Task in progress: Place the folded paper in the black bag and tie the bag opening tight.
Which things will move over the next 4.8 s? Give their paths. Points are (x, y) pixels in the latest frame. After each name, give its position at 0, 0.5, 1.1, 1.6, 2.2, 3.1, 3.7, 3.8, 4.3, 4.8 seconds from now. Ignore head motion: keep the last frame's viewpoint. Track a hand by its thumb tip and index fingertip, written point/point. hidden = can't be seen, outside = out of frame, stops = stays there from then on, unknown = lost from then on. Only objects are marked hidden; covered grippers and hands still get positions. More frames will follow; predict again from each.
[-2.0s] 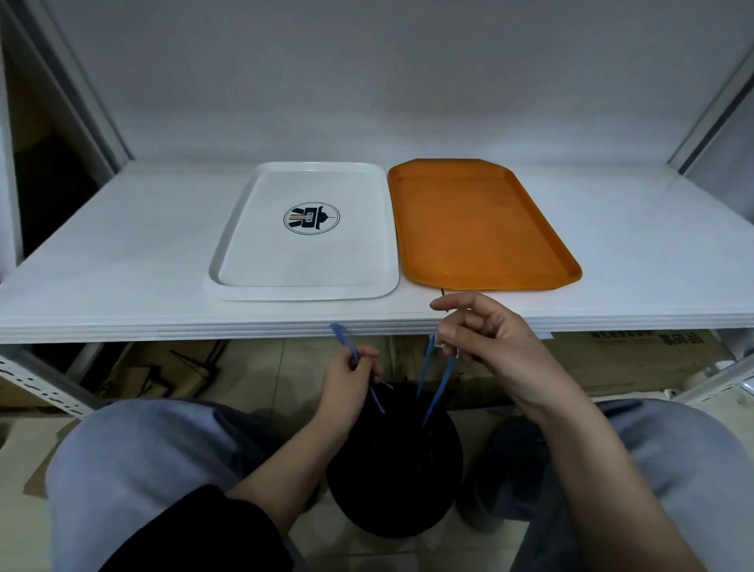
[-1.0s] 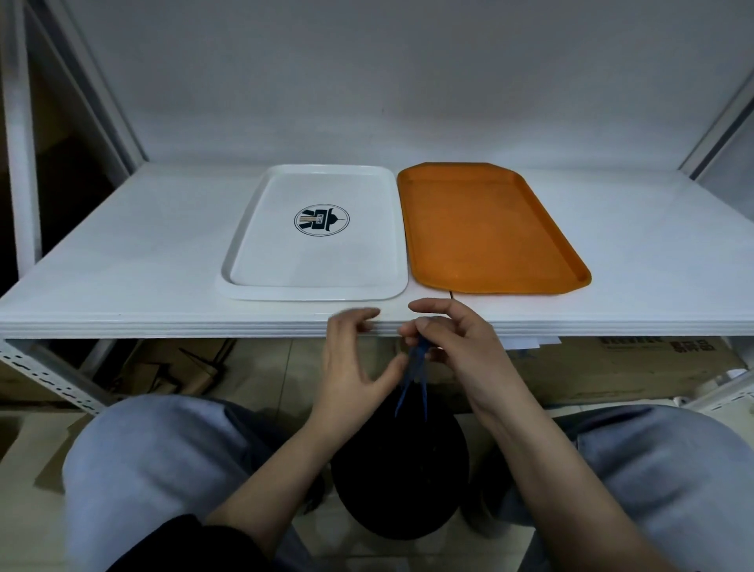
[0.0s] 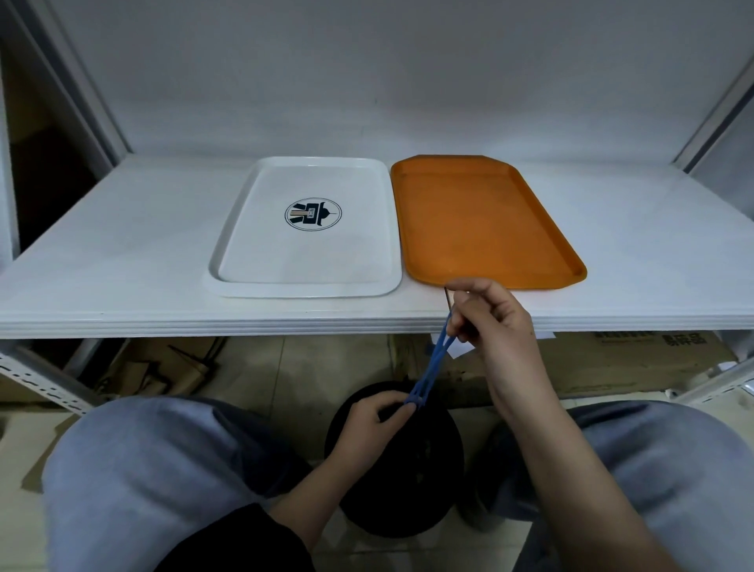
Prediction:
left hand: (414, 403)/(423, 398) (405, 387)/(411, 396) (392, 386)/(397, 393) (371, 384)/(379, 393) (391, 384)/(401, 390) (396, 413)/(402, 429) (391, 398)/(394, 424) (389, 393)/(388, 425) (387, 391)/(400, 398) (397, 415)/(398, 412)
right hand: (457, 293)/(444, 285) (449, 320)/(454, 271) (401, 396)/(403, 407) (425, 382)/(414, 391) (420, 385)/(410, 400) (387, 375)/(381, 393) (368, 389)/(376, 383) (377, 387)/(388, 383) (409, 389)/(436, 416) (406, 398)/(392, 385)

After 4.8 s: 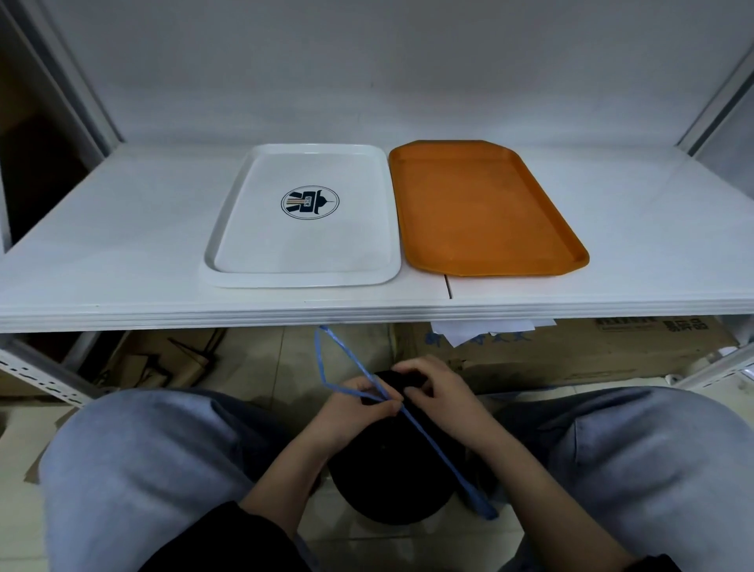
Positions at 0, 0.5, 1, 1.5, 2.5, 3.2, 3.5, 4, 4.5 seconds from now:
left hand: (398, 404)/(399, 400) (383, 388)/(382, 381) (388, 388)/(383, 394) (389, 392)/(390, 390) (343, 353)/(347, 370) (313, 372)/(319, 388) (358, 333)/(364, 327) (394, 387)/(404, 382) (386, 366)/(399, 374)
right hand: (406, 386)/(392, 374) (387, 397)/(391, 388) (391, 388)/(378, 380) (398, 391)/(401, 390) (439, 337)/(434, 363) (454, 363)/(450, 382) (383, 363)/(388, 391) (390, 340)/(387, 371) (414, 326)/(409, 351)

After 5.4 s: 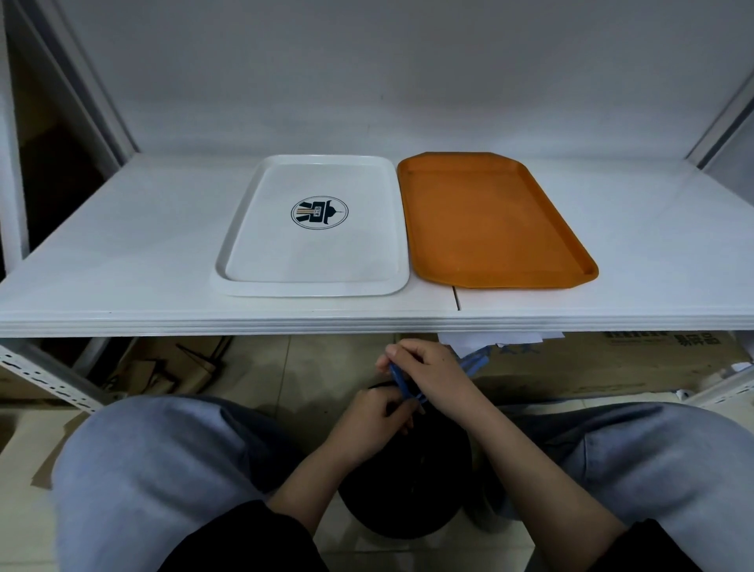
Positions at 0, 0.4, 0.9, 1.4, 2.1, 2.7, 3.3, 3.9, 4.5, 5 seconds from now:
left hand: (416, 397)/(419, 416) (393, 377)/(403, 400) (401, 389)/(409, 389) (405, 397)/(399, 393) (398, 386)/(394, 384) (383, 385)/(387, 376) (402, 384)/(390, 384) (379, 385)/(383, 389) (358, 387)/(359, 397) (360, 390)/(360, 399)
right hand: (388, 345)/(378, 364) (401, 376)/(414, 381) (407, 387)/(426, 423) (417, 389)/(419, 419) (399, 385)/(395, 391) (392, 394)/(391, 398) (401, 393)/(389, 385) (410, 375)/(403, 372) (425, 385)/(419, 383) (434, 388)/(428, 388)

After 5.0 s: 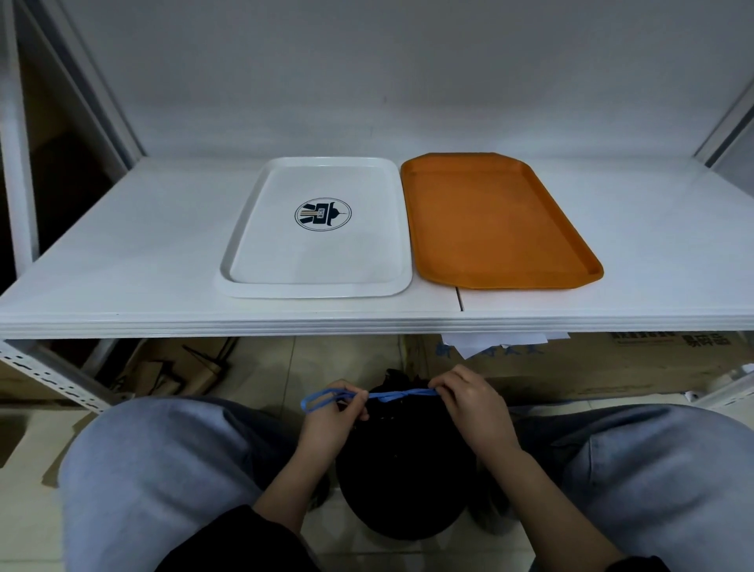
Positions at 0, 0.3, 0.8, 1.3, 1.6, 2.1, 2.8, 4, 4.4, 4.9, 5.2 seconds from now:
left hand: (363, 391)/(363, 400) (376, 391)/(377, 394) (371, 383)/(378, 391) (364, 381)/(370, 388) (366, 385)/(368, 392) (361, 390)/(361, 402) (385, 401)/(366, 410) (404, 466)/(388, 410) (408, 475)/(396, 429) (390, 451)/(388, 421) (390, 440)/(387, 406)
right hand: (437, 389)/(431, 389) (405, 396)/(406, 362) (425, 390)/(424, 386) (425, 384)/(420, 391) (423, 374)/(414, 383) (434, 376)/(435, 393) (414, 411)/(413, 392) (401, 443)/(401, 419) (409, 462)/(406, 433) (411, 446)/(411, 420) (417, 434)/(418, 408)

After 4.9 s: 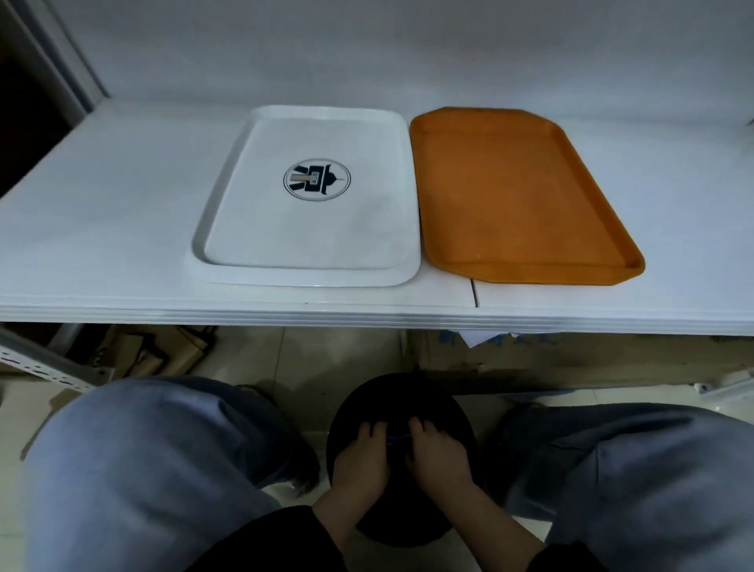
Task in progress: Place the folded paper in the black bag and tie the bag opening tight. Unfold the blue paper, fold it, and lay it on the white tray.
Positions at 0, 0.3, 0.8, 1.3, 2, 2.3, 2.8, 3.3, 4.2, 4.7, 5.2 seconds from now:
left hand: (386, 451)/(385, 416) (387, 442)/(385, 403) (389, 344)/(383, 340) (409, 140)/(412, 152) unknown
right hand: (408, 445)/(410, 415) (416, 437)/(418, 407) (436, 347)/(441, 340) (526, 163)/(518, 173) unknown

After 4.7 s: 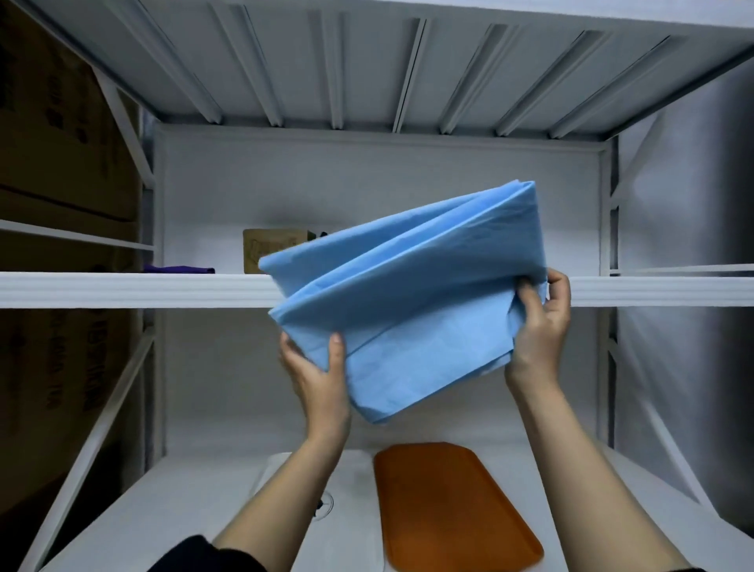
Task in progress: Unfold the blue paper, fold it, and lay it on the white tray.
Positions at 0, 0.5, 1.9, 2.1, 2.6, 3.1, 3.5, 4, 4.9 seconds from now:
folded blue paper sheet: (415, 301) (383, 389) (316, 477) (297, 490) (279, 505) (280, 503) (285, 495) (314, 465) (343, 490)
left hand: (339, 330)/(292, 320) (297, 395)/(266, 396) (242, 480)/(245, 485) (219, 491)/(226, 493) (203, 503)/(200, 486) (235, 514)/(212, 505) (237, 499)/(235, 502) (313, 403)/(318, 405) (368, 500)/(357, 490)
right hand: (519, 281)/(526, 274) (473, 346)/(476, 345) (380, 478)/(380, 472) (365, 491)/(360, 477) (340, 505)/(339, 497) (300, 522)/(308, 491) (287, 530)/(304, 500) (330, 400)/(322, 405) (455, 483)/(454, 461)

